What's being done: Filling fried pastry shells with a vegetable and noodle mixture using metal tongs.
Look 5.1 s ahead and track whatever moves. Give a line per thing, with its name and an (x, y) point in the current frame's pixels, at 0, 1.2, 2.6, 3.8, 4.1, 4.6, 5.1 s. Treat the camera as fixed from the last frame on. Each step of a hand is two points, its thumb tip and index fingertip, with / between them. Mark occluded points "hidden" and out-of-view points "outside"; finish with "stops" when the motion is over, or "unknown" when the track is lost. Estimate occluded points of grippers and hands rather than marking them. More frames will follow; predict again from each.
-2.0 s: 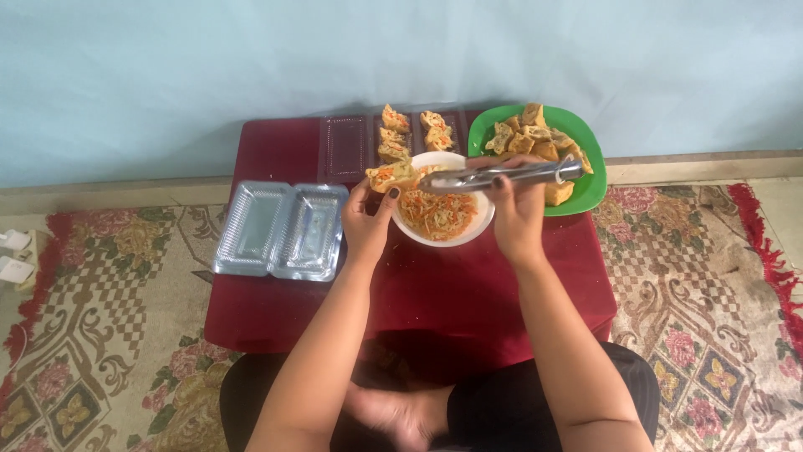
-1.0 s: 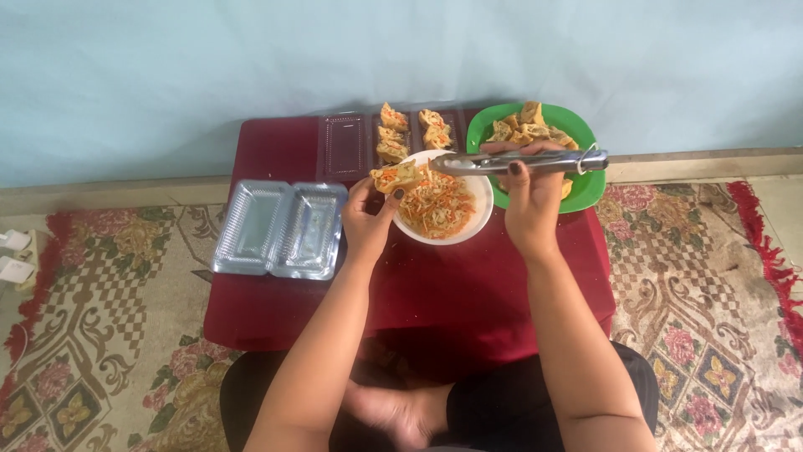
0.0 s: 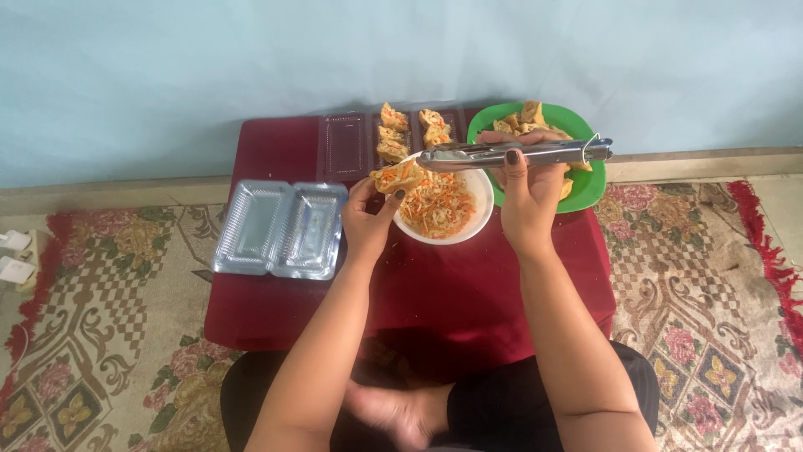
metal tongs: (514, 154) (493, 162) (484, 160) (496, 166) (477, 174) (494, 170) (494, 170)
right hand: (518, 149)/(525, 139) (479, 157)/(491, 153) (506, 148)/(506, 147) (480, 166)/(497, 158) (456, 180)/(471, 172) (479, 169)/(493, 162) (481, 167)/(493, 163)

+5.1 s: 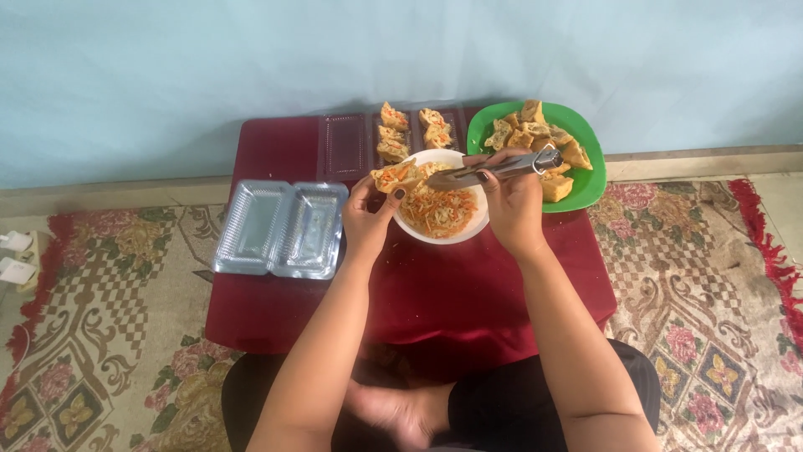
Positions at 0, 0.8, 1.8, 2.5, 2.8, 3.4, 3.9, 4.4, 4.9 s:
metal tongs: (494, 169) (488, 173) (497, 154) (499, 154) (489, 156) (529, 145) (502, 160) (498, 165) (521, 151)
right hand: (482, 167)/(493, 162) (470, 171)/(480, 167) (500, 150)/(504, 141) (511, 147)/(512, 139) (496, 149)/(499, 141) (530, 137)/(537, 130) (489, 155)/(501, 152) (484, 162)/(495, 160) (535, 147)/(534, 142)

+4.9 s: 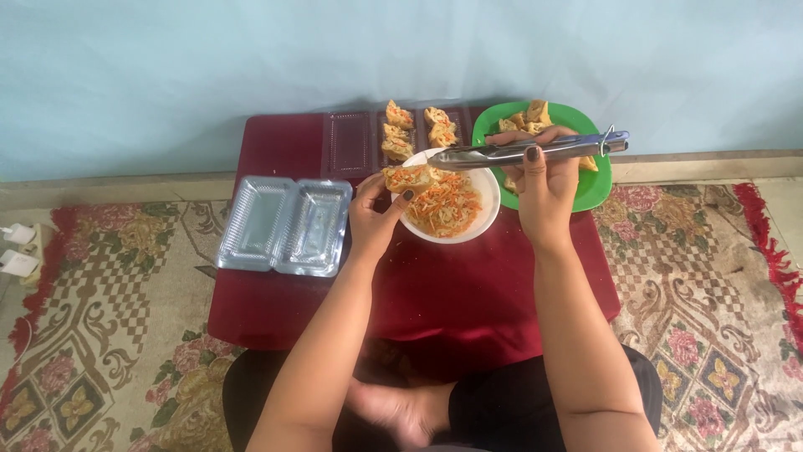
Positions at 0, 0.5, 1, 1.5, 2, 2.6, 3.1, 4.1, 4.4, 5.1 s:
metal tongs: (527, 151) (510, 155) (507, 155) (500, 154) (501, 153) (493, 154) (492, 154) (483, 158) (485, 160) (503, 149)
right hand: (541, 147)/(541, 142) (510, 152)/(514, 142) (519, 149)/(520, 142) (519, 146)/(518, 141) (520, 144)/(521, 140) (511, 144)/(511, 140) (518, 143)/(516, 138) (503, 148)/(503, 144) (515, 149)/(511, 144) (530, 140)/(528, 134)

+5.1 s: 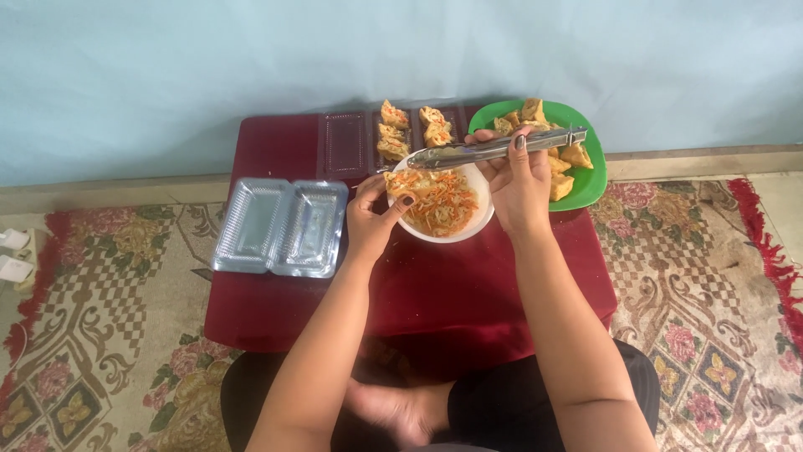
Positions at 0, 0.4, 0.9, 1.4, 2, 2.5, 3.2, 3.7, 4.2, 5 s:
metal tongs: (497, 148) (497, 154) (500, 151) (493, 148) (493, 154) (500, 151) (562, 135) (543, 170) (542, 195) (542, 195)
right hand: (524, 138)/(522, 132) (523, 145)/(521, 140) (522, 141)/(521, 137) (520, 138)/(518, 134) (517, 144)/(517, 140) (530, 143)/(526, 138) (555, 126)/(591, 135) (539, 179)/(556, 164) (527, 240)/(538, 182) (429, 202)/(418, 189)

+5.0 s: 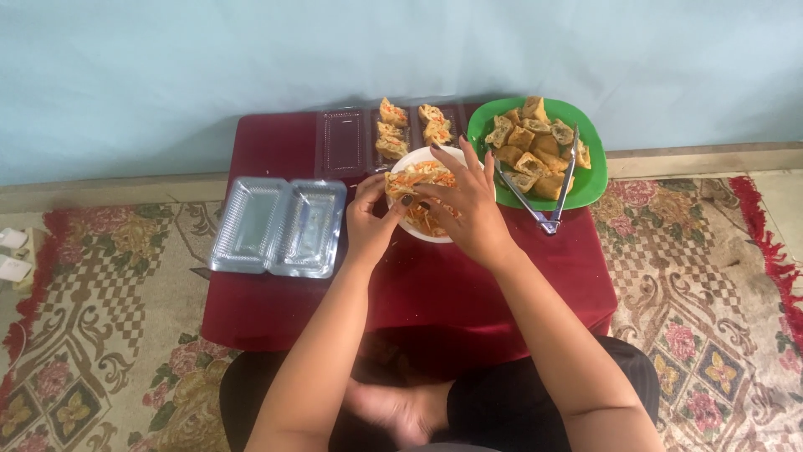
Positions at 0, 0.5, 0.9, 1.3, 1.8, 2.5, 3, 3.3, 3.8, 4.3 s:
fried pastry shell with filling: (404, 186) (407, 187) (406, 186) (404, 187) (414, 180) (433, 176) (437, 178) (420, 180) (305, 195) (306, 198)
left hand: (412, 200)/(400, 182) (413, 201)/(400, 182) (415, 201)/(400, 181) (414, 199)/(399, 179) (413, 193)/(400, 173) (419, 194)/(422, 184) (427, 188)/(398, 139) (410, 196)/(396, 143) (299, 212)/(297, 171) (306, 215)/(301, 173)
right hand: (428, 202)/(417, 189) (423, 199)/(416, 183) (422, 200)/(413, 180) (425, 207)/(404, 183) (434, 196)/(419, 184) (454, 183)/(446, 175) (450, 190)/(445, 158) (431, 195)/(423, 178) (325, 211)/(314, 196) (328, 213)/(322, 194)

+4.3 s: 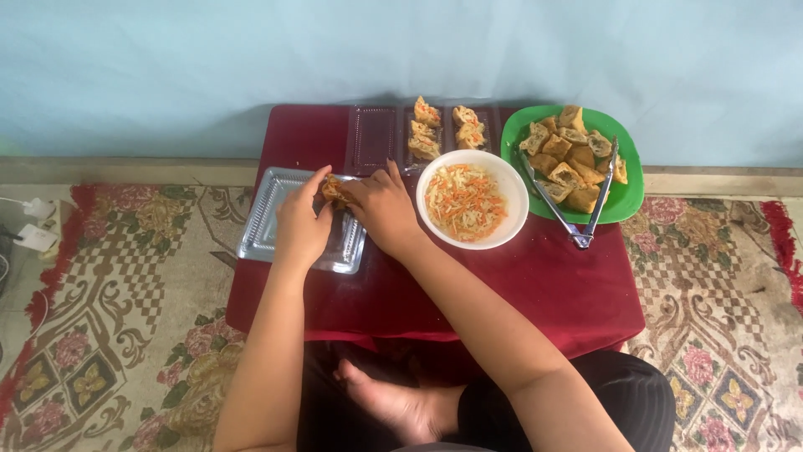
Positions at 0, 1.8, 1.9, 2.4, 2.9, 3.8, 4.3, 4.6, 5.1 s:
fried pastry shell with filling: (336, 192) (360, 206) stops
hollow fried pastry shell: (566, 176) (566, 176) (566, 176) (566, 176) (556, 171) (547, 166) (531, 145) (465, 175) (419, 177)
left hand: (330, 208)/(328, 166) (512, 160)/(496, 121) (476, 150)/(463, 131) (482, 172)/(478, 130) (457, 148)/(441, 122) (438, 180)/(416, 107) (474, 200)/(462, 127) (477, 204)/(469, 144) (437, 194)/(413, 148)
right hand: (352, 208)/(346, 188) (534, 149)/(513, 119) (531, 150)/(525, 102) (530, 150)/(547, 84) (520, 127)/(533, 77) (553, 171)/(558, 159) (553, 147)/(549, 142) (482, 179)/(477, 165) (561, 205)/(588, 182)

